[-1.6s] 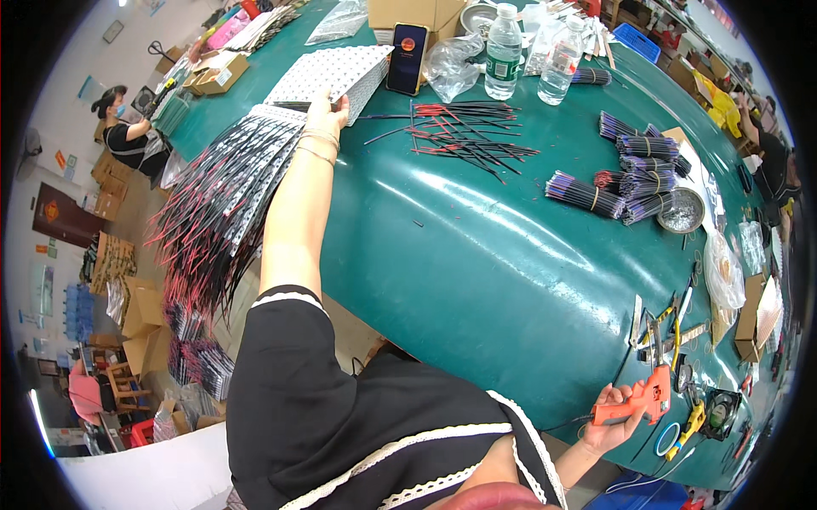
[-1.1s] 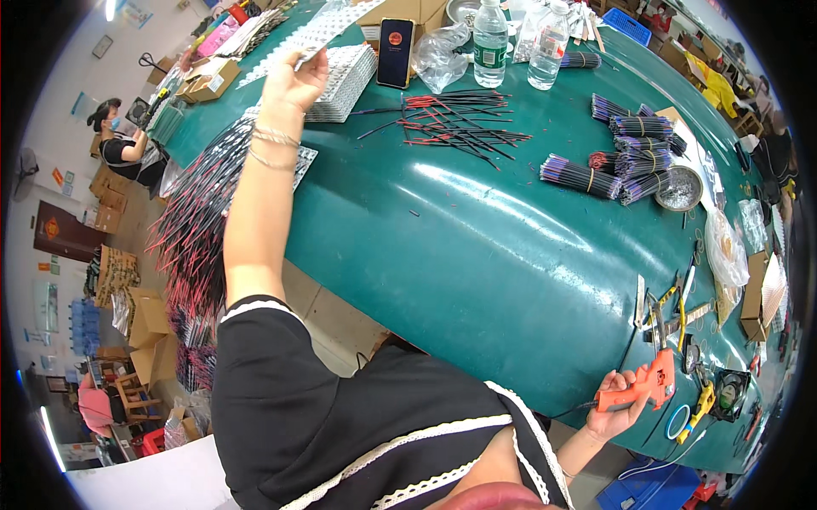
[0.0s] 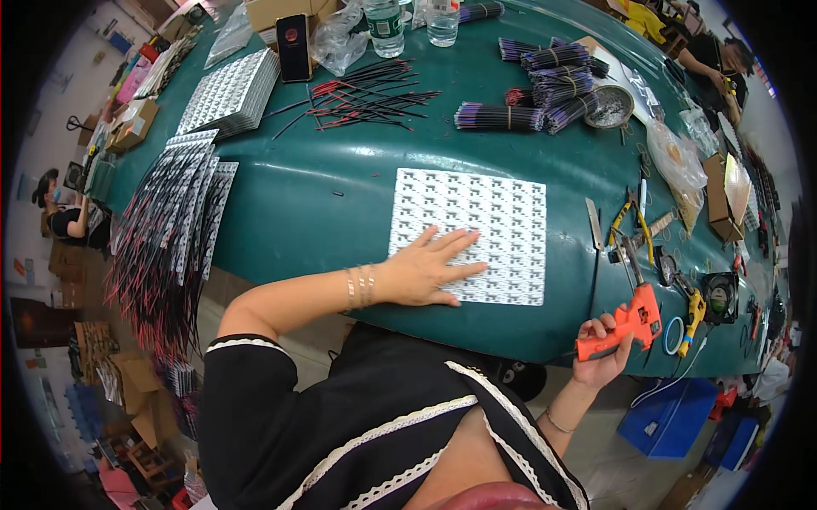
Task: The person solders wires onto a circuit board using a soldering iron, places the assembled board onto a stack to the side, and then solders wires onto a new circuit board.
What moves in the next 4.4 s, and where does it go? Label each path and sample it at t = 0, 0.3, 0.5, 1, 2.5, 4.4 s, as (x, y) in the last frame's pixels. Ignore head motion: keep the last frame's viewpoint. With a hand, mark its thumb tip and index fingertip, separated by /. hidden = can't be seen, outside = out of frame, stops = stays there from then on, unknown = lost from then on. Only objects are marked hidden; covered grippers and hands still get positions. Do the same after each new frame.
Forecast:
orange soldering gun: (638, 317) (643, 322) (643, 323) (636, 302) (572, 297) (511, 349)
white circuit board panel: (470, 236) (493, 233) stops
bunch of black and red wires: (373, 107) (373, 107) (390, 107) (374, 105) (379, 264) (385, 286)
left hand: (455, 302)/(484, 265) (459, 202)/(491, 172) (372, 125)/(398, 80) (373, 109)/(377, 98) (395, 275)/(391, 269) (410, 288)/(402, 279)
right hand: (632, 334)/(625, 303) (635, 338)/(629, 307) (634, 342)/(629, 310) (627, 323)/(617, 290) (546, 321)/(547, 290) (495, 377)/(489, 363)

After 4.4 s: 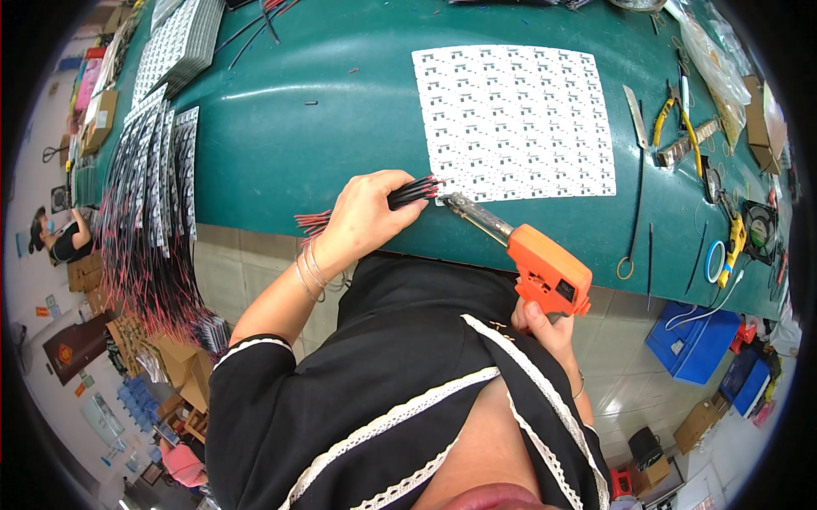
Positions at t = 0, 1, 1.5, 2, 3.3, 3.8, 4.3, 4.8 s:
orange soldering gun: (546, 268) (552, 272) (549, 272) (565, 262) (549, 254) (541, 250) (546, 253) (547, 254)
bunch of black and red wires: (386, 201) (387, 197) (389, 197) (384, 193) (378, 184) stops
left hand: (418, 198)/(407, 189) (418, 202)/(410, 195) (417, 202)/(410, 194) (414, 195)/(406, 186) (411, 183)/(403, 177) stops
right hand: (529, 303)/(522, 284) (534, 306)/(525, 292) (530, 308)/(523, 295) (548, 298)/(534, 273) (525, 293)/(521, 272) (522, 285)/(517, 283) (527, 289)/(521, 279) (527, 289)/(523, 297)

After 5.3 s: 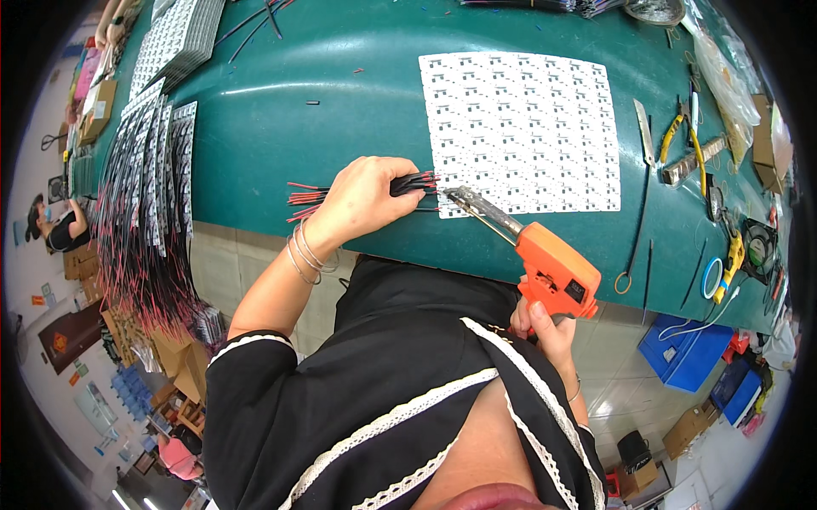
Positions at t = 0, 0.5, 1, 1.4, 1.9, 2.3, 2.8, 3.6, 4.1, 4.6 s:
orange soldering gun: (555, 266) (561, 268) (568, 256) (568, 246) (550, 248) (542, 243) (547, 248) (548, 248) (568, 239) (561, 231)
bunch of black and red wires: (383, 189) (383, 189) (376, 172) (363, 147) (377, 169) (379, 169) (380, 169) (380, 170) (370, 159) (368, 154)
left hand: (416, 192)/(408, 179) (415, 193)/(407, 181) (414, 176)/(406, 172) (399, 151)/(393, 144) (413, 170)/(402, 163) (415, 171)/(404, 164) (415, 170)/(403, 163) (415, 174)/(401, 166) (411, 162)/(404, 152) (409, 153)/(399, 144)
right hand: (535, 302)/(524, 287) (539, 304)/(529, 289) (543, 294)/(533, 266) (543, 286)/(534, 257) (526, 287)/(523, 259) (522, 279)/(517, 275) (524, 285)/(520, 259) (526, 285)/(520, 286) (543, 278)/(532, 249) (535, 271)/(531, 274)

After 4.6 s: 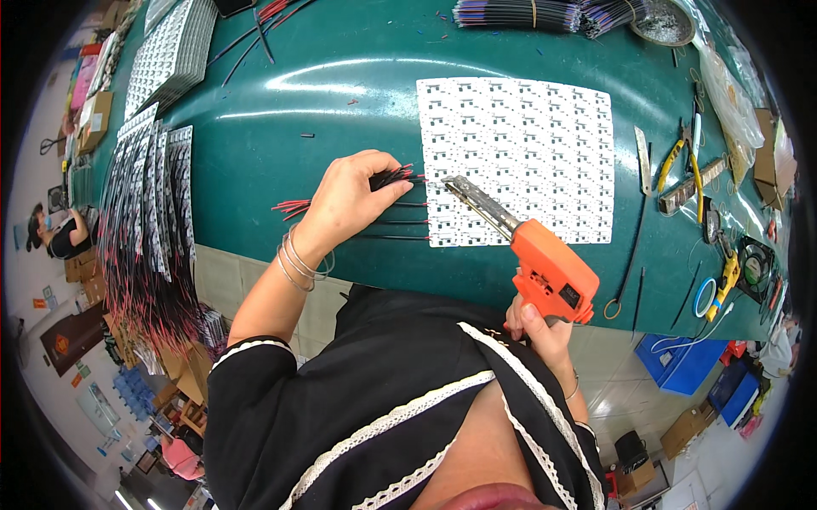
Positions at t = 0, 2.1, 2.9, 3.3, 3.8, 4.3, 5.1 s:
orange soldering gun: (551, 265) (540, 267) (582, 256) (580, 255) (573, 250) (550, 254) (542, 253)
bunch of black and red wires: (364, 186) (373, 190) (179, 140) (262, 90) (320, 52) (369, 169) (375, 171)
left hand: (404, 185)/(395, 175) (410, 191)/(395, 186) (114, 121)/(151, 87) (250, 54)/(251, 46) (353, 38)/(353, 38) (407, 169)/(398, 161) (408, 173)/(399, 169)
right hand: (523, 305)/(520, 306) (517, 303)/(512, 295) (551, 294)/(541, 259) (551, 292)/(542, 256) (541, 290)/(536, 251) (520, 294)/(518, 268) (515, 292)/(513, 262)

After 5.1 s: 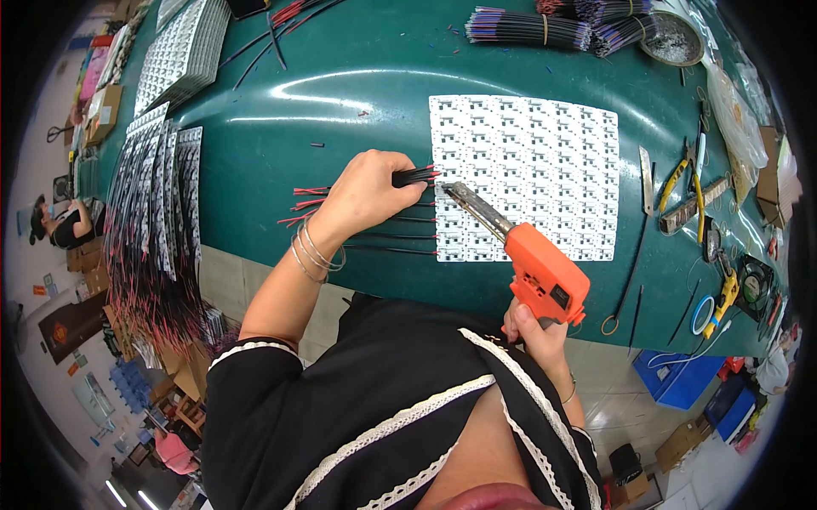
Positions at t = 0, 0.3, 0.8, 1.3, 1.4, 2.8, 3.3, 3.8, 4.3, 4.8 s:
orange soldering gun: (544, 269) (538, 264) (543, 269) (539, 263) (540, 264) (581, 264) (559, 256) (543, 249) (546, 250) (540, 248)
bunch of black and red wires: (383, 182) (383, 182) (385, 182) (385, 181) (386, 181) (386, 184) (374, 165) stops
left hand: (416, 185)/(407, 181) (417, 186)/(407, 182) (417, 186)/(407, 180) (416, 186)/(408, 179) (416, 185)/(408, 179) (418, 188)/(411, 180) (409, 165)/(399, 152) (415, 169)/(405, 158) stops
right hand: (516, 306)/(515, 277) (511, 301)/(510, 279) (516, 304)/(515, 278) (512, 299)/(510, 279) (514, 300)/(512, 280) (552, 310)/(542, 262) (527, 294)/(526, 266) (514, 285)/(513, 265) stops

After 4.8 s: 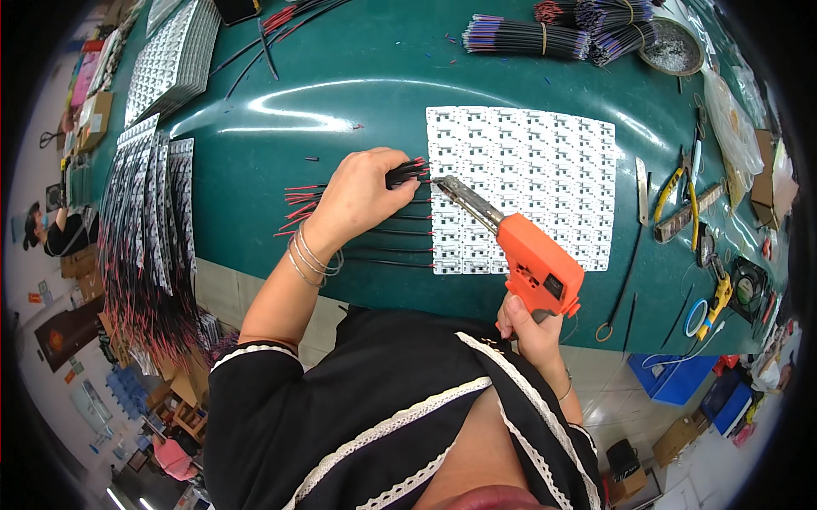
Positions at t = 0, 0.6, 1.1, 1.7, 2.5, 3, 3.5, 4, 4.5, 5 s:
orange soldering gun: (536, 260) (542, 261) (545, 264) (538, 264) (582, 244) (549, 244) (540, 244) (543, 243) (550, 247) (543, 249)
bunch of black and red wires: (375, 181) (376, 180) (376, 178) (375, 179) (367, 160) (369, 169) (374, 169) stops
left hand: (411, 183)/(402, 165) (411, 183)/(402, 167) (412, 182)/(405, 166) (411, 183)/(405, 169) (406, 156)/(401, 145) (410, 163)/(401, 156) stops
right hand: (508, 298)/(507, 279) (513, 300)/(509, 279) (515, 299)/(511, 277) (509, 301)/(506, 287) (547, 285)/(546, 251) (521, 283)/(515, 275) (514, 278)/(511, 280) (515, 279)/(511, 274) (518, 286)/(515, 270) (515, 286)/(511, 283)

